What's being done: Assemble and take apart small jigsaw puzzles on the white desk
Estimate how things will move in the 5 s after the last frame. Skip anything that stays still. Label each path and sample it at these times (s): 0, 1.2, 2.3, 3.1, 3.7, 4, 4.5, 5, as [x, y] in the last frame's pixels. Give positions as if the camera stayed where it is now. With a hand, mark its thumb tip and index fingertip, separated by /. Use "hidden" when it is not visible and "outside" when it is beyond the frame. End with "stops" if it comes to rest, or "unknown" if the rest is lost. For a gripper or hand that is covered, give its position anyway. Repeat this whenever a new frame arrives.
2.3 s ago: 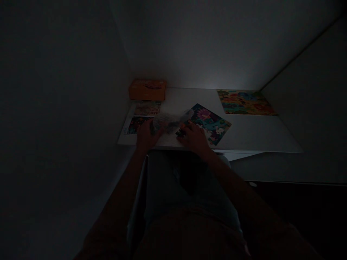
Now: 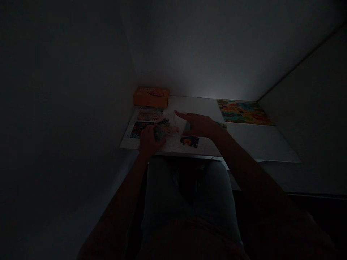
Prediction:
dark floral jigsaw puzzle: [200, 133] [208, 133] [213, 137] [214, 135] [216, 136] [214, 136] [210, 134] [210, 137]
left hand: [164, 137]/[157, 125] [196, 158]/[200, 145] [189, 150]/[194, 147] [195, 136]/[198, 132] [210, 120]/[210, 118] [210, 131]/[212, 131] [211, 151]/[213, 138] [203, 154]/[201, 139]
right hand: [183, 135]/[175, 111] [219, 157]/[220, 147] [229, 139]/[222, 136] [219, 150]/[215, 141] [203, 145]/[200, 138] [206, 154]/[201, 151] [220, 142]/[215, 135] [209, 148]/[211, 139]

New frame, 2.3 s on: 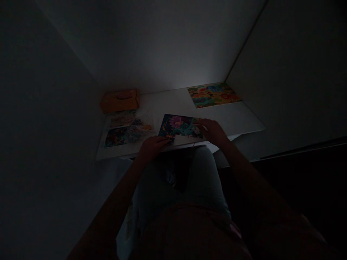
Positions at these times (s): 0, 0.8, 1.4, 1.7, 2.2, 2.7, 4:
left hand: [165, 145]/[170, 141] [165, 131]/[168, 127] [176, 112]/[177, 110] [182, 123]/[184, 122] [187, 140]/[186, 128] [179, 145]/[175, 132] [194, 142]/[198, 137]
right hand: [198, 126]/[194, 124] [193, 138]/[190, 130] [178, 137]/[174, 131] [181, 145]/[177, 143] [192, 130]/[187, 125] [185, 138]/[185, 130] [210, 128]/[211, 121]

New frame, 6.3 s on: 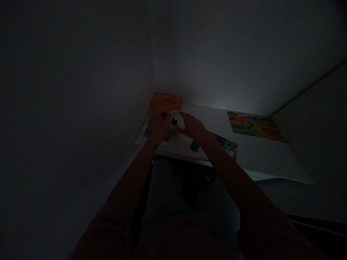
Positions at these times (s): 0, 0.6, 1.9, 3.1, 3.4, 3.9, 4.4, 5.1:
dark floral jigsaw puzzle: [217, 145] [214, 142] [216, 147] [213, 143] [213, 143] [212, 142] [212, 141] [209, 140]
left hand: [168, 113]/[166, 116] [191, 137]/[189, 128] [203, 143]/[207, 138] [214, 161]/[216, 149] [209, 159]/[214, 152] [214, 154]/[215, 152] [216, 140]/[215, 139] [215, 163]/[212, 146]
right hand: [175, 127]/[178, 112] [220, 150]/[220, 142] [232, 152]/[226, 146] [217, 162]/[217, 150] [222, 164]/[215, 153] [223, 160]/[219, 153] [223, 145]/[219, 142] [216, 149]/[214, 139]

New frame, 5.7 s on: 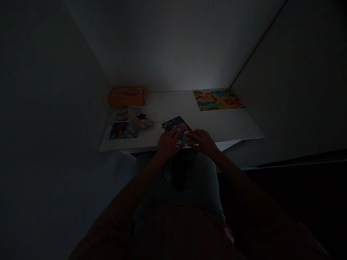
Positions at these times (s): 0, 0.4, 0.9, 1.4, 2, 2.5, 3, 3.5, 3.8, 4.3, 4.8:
stack of orange-backed puzzle pieces: hidden hidden hidden hidden [190, 117] [188, 119] [188, 119] [168, 106] hidden hidden hidden
left hand: [183, 145]/[180, 131] [179, 139]/[181, 133] [176, 126]/[177, 124] [176, 124]/[174, 120] [189, 143]/[189, 132] [182, 128]/[183, 125] [182, 124]/[182, 120] [137, 135]/[123, 126] [141, 135]/[129, 127] [161, 151]/[158, 141] [169, 145]/[177, 140]
right hand: [188, 145]/[185, 135] [190, 140]/[187, 135] [187, 125]/[184, 124] [183, 123]/[183, 122] [189, 118]/[190, 118] [189, 118]/[189, 119] [189, 119]/[189, 119] [169, 108]/[170, 106] [155, 117]/[155, 113] [181, 145]/[179, 134] [184, 143]/[179, 140]

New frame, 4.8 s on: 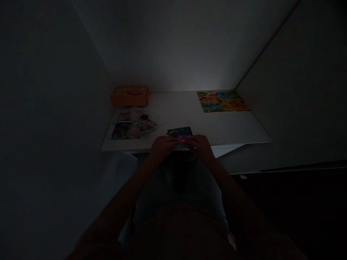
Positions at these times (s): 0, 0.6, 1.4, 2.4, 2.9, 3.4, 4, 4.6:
dark floral jigsaw puzzle: [181, 136] [183, 124] [188, 122] [198, 115] [198, 116] [197, 115] [199, 119] [222, 120]
left hand: [172, 147]/[180, 142] [180, 118]/[182, 116] [187, 120]/[185, 110] [195, 109]/[192, 107] [192, 114]/[191, 111] [194, 114]/[197, 108] [208, 128]/[200, 103] [195, 130]/[192, 125]
right hand: [187, 145]/[182, 142] [187, 119]/[186, 119] [187, 117]/[185, 115] [204, 105]/[199, 111] [202, 109]/[196, 114] [204, 106]/[190, 114] [198, 116]/[196, 113] [221, 120]/[221, 118]

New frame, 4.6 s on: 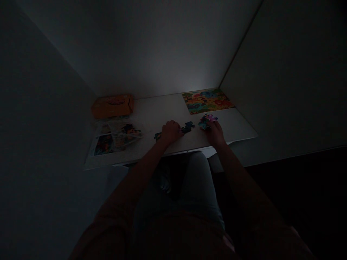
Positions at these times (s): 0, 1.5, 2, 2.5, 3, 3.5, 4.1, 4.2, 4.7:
dark floral jigsaw puzzle: [207, 122] [195, 120] [204, 121] [200, 123] [195, 122] [186, 127] [188, 129] stops
small dark puzzle fragment: [158, 136] [158, 136] [158, 136] [158, 136] [158, 136] [158, 136] [159, 147] [160, 147] [154, 147]
left hand: [183, 134]/[179, 129] [197, 123]/[195, 117] [192, 136]/[188, 124] [195, 132]/[193, 124] [190, 123]/[187, 120] [180, 134]/[176, 126] [155, 157]/[164, 150] [155, 157]/[164, 152] [148, 150]/[152, 144]
right hand: [206, 122]/[206, 120] [200, 119]/[198, 121] [203, 118]/[202, 120] [202, 119]/[201, 120] [201, 120]/[201, 115] [188, 124]/[189, 120] [189, 125]/[190, 121] stops

